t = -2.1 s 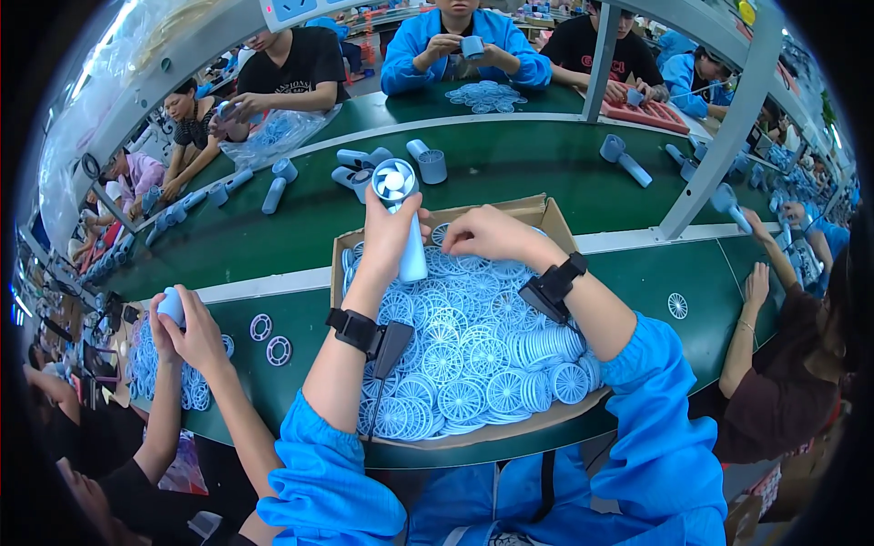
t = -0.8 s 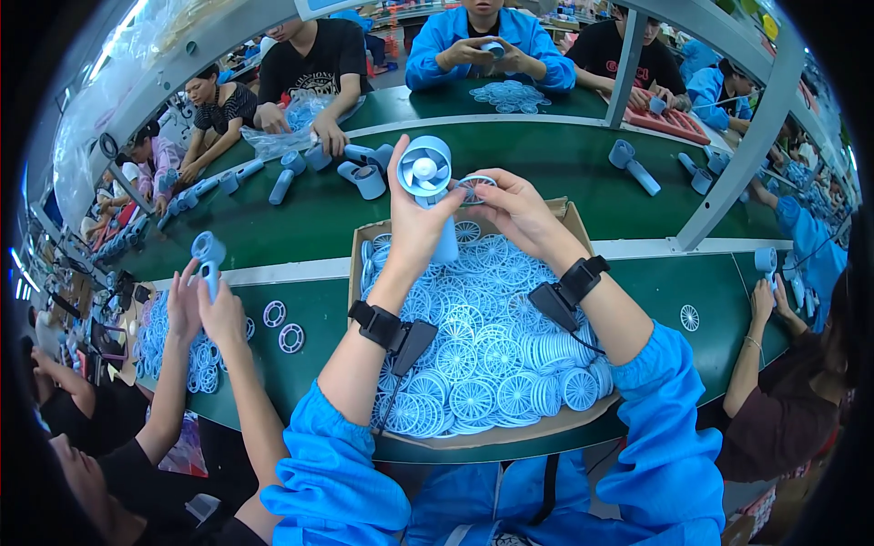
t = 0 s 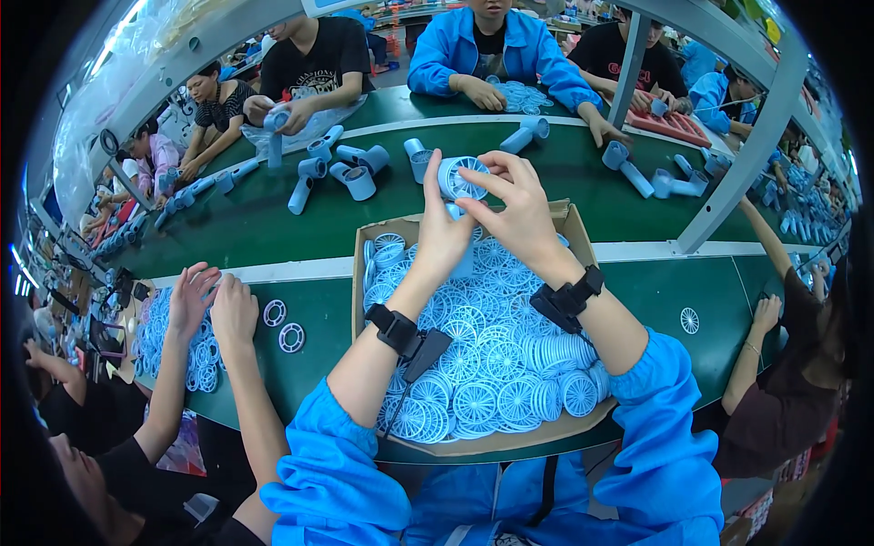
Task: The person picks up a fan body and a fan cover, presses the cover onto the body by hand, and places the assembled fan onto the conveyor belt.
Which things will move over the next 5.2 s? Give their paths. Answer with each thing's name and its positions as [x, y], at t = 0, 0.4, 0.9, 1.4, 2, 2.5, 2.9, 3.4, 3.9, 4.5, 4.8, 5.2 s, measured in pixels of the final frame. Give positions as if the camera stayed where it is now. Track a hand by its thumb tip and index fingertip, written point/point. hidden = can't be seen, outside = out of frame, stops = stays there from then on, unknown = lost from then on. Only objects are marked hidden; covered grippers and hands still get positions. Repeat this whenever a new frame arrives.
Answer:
light blue handheld fan body: [460, 207] [463, 218] [483, 221] [483, 221] [456, 217] [501, 178] [385, 186] stops
light blue handheld fan body: [675, 184] [675, 184] [675, 184] [675, 184] [675, 184] [675, 184] [675, 184] [593, 165] [406, 233] [425, 222] [430, 215] [442, 220]
round blue spoked fan cover: [466, 179] [466, 184] [473, 183] [480, 192] [442, 180] [509, 172] hidden hidden hidden hidden hidden hidden
left hand: [480, 205]/[438, 153] [480, 214]/[442, 160] [464, 193]/[450, 167] [497, 214]/[465, 159] [449, 193]/[420, 176] [467, 218]/[468, 207] [508, 270]/[518, 250] [500, 280]/[506, 259] [488, 205]/[499, 207] [468, 203]/[437, 173] [462, 201]/[427, 171] [476, 213]/[437, 175]
right hand: [466, 203]/[466, 170] [469, 210]/[468, 181] [473, 193]/[466, 162] [490, 174]/[469, 164] [460, 205]/[455, 206] [497, 176]/[482, 175] [654, 185]/[658, 179] [623, 175]/[626, 168] [515, 185]/[511, 186] [485, 269]/[475, 251] [489, 261]/[480, 256] [500, 203]/[494, 197]

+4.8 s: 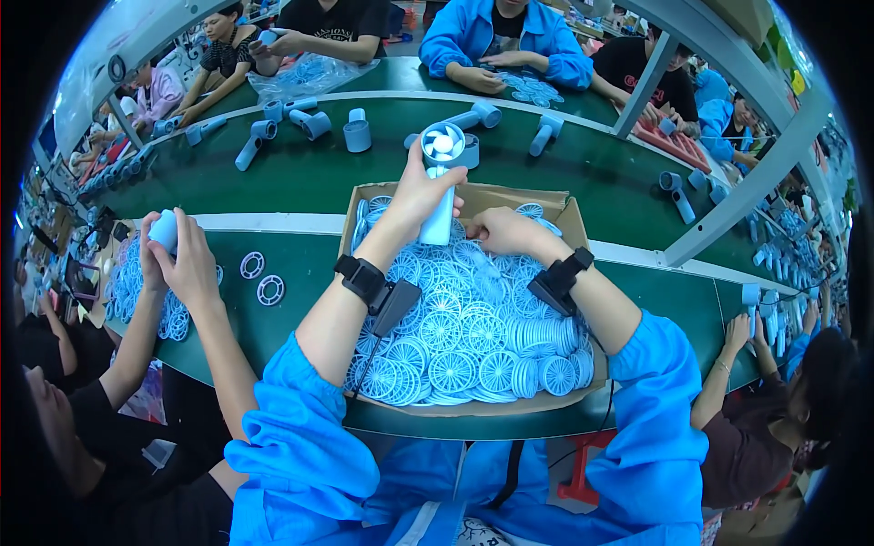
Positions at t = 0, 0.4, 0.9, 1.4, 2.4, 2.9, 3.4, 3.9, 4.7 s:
light blue handheld fan body: [440, 179] [450, 185] [448, 171] [461, 167] [459, 176] [475, 182] [483, 194] stops
round blue spoked fan cover: hidden hidden [498, 231] [496, 171] [496, 161] [489, 162] [495, 163] [496, 170] [492, 192]
left hand: [465, 174]/[434, 139] [478, 188]/[443, 145] [464, 172]/[427, 134] [489, 177]/[444, 115] [479, 173]/[438, 121] [485, 188]/[461, 132] [501, 194]/[482, 142] [495, 178]/[489, 146] [501, 217]/[495, 167]
right hand: [480, 239]/[472, 233] [501, 183]/[496, 176] [493, 231]/[483, 206] [502, 169]/[504, 159] [493, 182]/[499, 147] [485, 186]/[492, 155] [502, 172]/[502, 135] [509, 160]/[495, 144] [495, 177]/[482, 167]

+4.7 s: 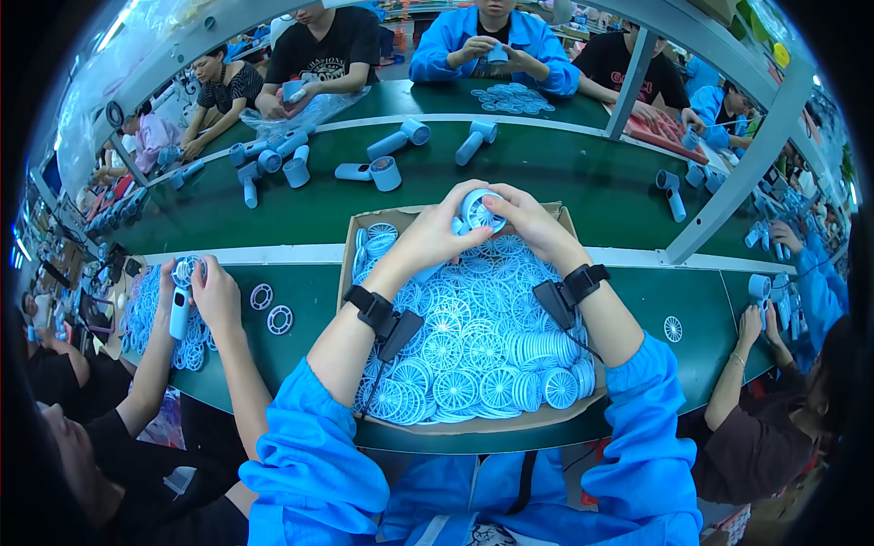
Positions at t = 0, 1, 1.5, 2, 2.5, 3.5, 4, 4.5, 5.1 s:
light blue handheld fan body: [474, 218] [478, 186] stops
light blue handheld fan body: hidden hidden [677, 208] [677, 208] [677, 208] [626, 186] [462, 183] [444, 202] [432, 208]
left hand: [494, 233]/[485, 185] [458, 228]/[466, 230] [462, 256]/[467, 242] [461, 258]/[465, 243] [463, 262]/[463, 247] [463, 265]/[467, 251] [458, 210]/[448, 175] [435, 195]/[442, 178] [451, 201]/[432, 163]
right hand: [485, 195]/[474, 186] [476, 230]/[471, 224] [480, 259]/[475, 249] [484, 264]/[480, 245] [497, 225]/[488, 218] [617, 196]/[620, 189] [475, 235]/[457, 191] [436, 223]/[441, 199] [461, 271]/[449, 210]

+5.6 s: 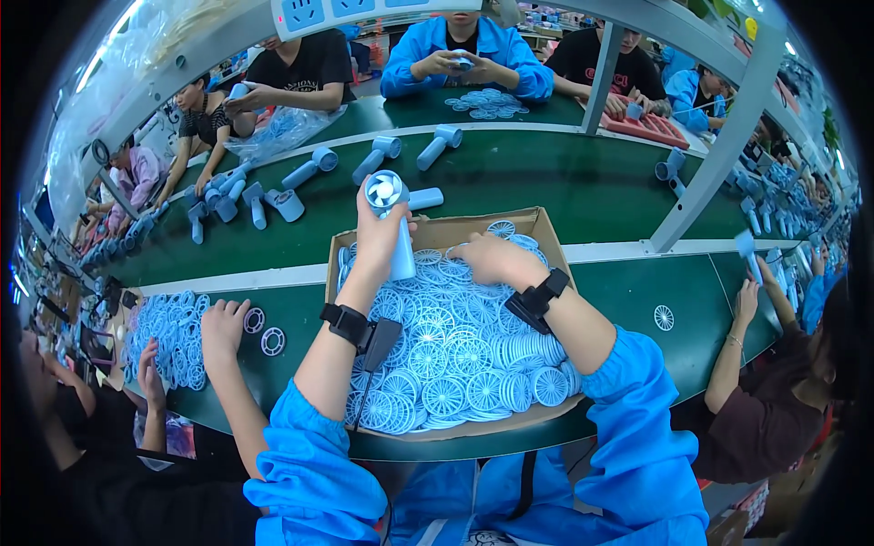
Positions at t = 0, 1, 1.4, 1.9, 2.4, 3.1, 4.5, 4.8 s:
light blue handheld fan body: [392, 218] [399, 212] [407, 195] [399, 195] [401, 199] [435, 211] [442, 220] [437, 223]
round blue spoked fan cover: hidden [451, 200] [454, 186] [445, 187] [443, 186] [434, 192] [447, 193] [444, 195]
left hand: [406, 207]/[376, 179] [422, 207]/[384, 175] [439, 198]/[386, 148] [427, 190]/[377, 152] [424, 191]/[386, 165] [438, 219]/[416, 167] [431, 194]/[437, 169] [456, 212]/[439, 176]
right hand: [475, 278]/[454, 255] [451, 204]/[447, 194] [459, 182]/[454, 169] [446, 200]/[448, 179] [447, 210]/[437, 180] [438, 216]/[433, 185] [457, 179]/[443, 166] [460, 181]/[444, 173]

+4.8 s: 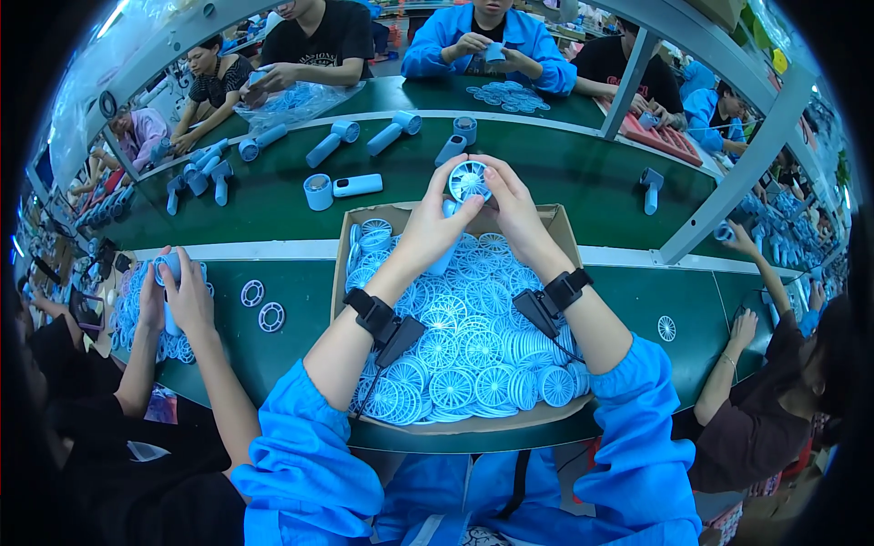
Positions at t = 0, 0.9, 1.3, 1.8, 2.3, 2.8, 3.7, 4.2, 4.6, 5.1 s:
light blue handheld fan body: [457, 209] [435, 175] [372, 174] stops
light blue handheld fan body: [651, 188] [651, 188] [630, 181] [612, 172] [427, 207] [418, 198] [425, 181] [423, 181] [436, 201] [452, 201]
round blue spoked fan cover: hidden hidden hidden hidden hidden [458, 234] [477, 177] [475, 176] [467, 179] [464, 179]
left hand: [481, 200]/[466, 161] [425, 188]/[412, 162] [450, 202]/[460, 195] [458, 207]/[467, 204] [467, 192]/[465, 195] [456, 183]/[416, 141] [455, 180]/[400, 127] [458, 182]/[396, 132] [457, 192]/[421, 147] [467, 205]/[442, 153]
right hand: [488, 169]/[471, 159] [497, 164]/[485, 162] [631, 186]/[636, 188] [620, 171]/[617, 179] [479, 301]/[467, 257] [464, 241]/[458, 232] [479, 185]/[493, 159] [473, 196]/[479, 164] [466, 199]/[476, 165] [462, 204]/[467, 173]

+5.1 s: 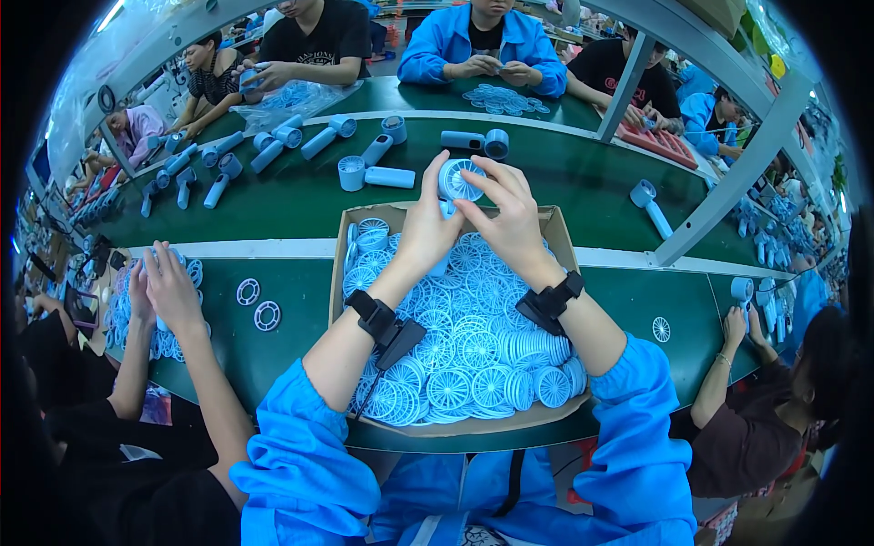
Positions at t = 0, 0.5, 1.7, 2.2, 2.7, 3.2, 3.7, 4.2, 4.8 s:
light blue handheld fan body: [453, 202] [453, 216] [450, 224] [451, 226] [441, 201] [473, 193] [480, 188] [467, 185] [467, 185]
round blue spoked fan cover: [463, 180] [465, 183] [449, 195] [451, 195] [432, 166] [468, 167] hidden hidden hidden
left hand: [466, 207]/[442, 154] [474, 214]/[454, 165] [461, 216]/[447, 179] [463, 216]/[449, 183] [426, 186]/[410, 166] [442, 199]/[438, 177] [441, 200]/[431, 176] [433, 206]/[434, 182] [440, 213]/[443, 195]
right hand: [461, 205]/[467, 174] [466, 204]/[465, 177] [465, 186]/[451, 174] [462, 189]/[451, 174] [443, 212]/[432, 210] [459, 198]/[452, 198] [459, 202]/[463, 182] [444, 213]/[426, 205] [442, 217]/[426, 212]

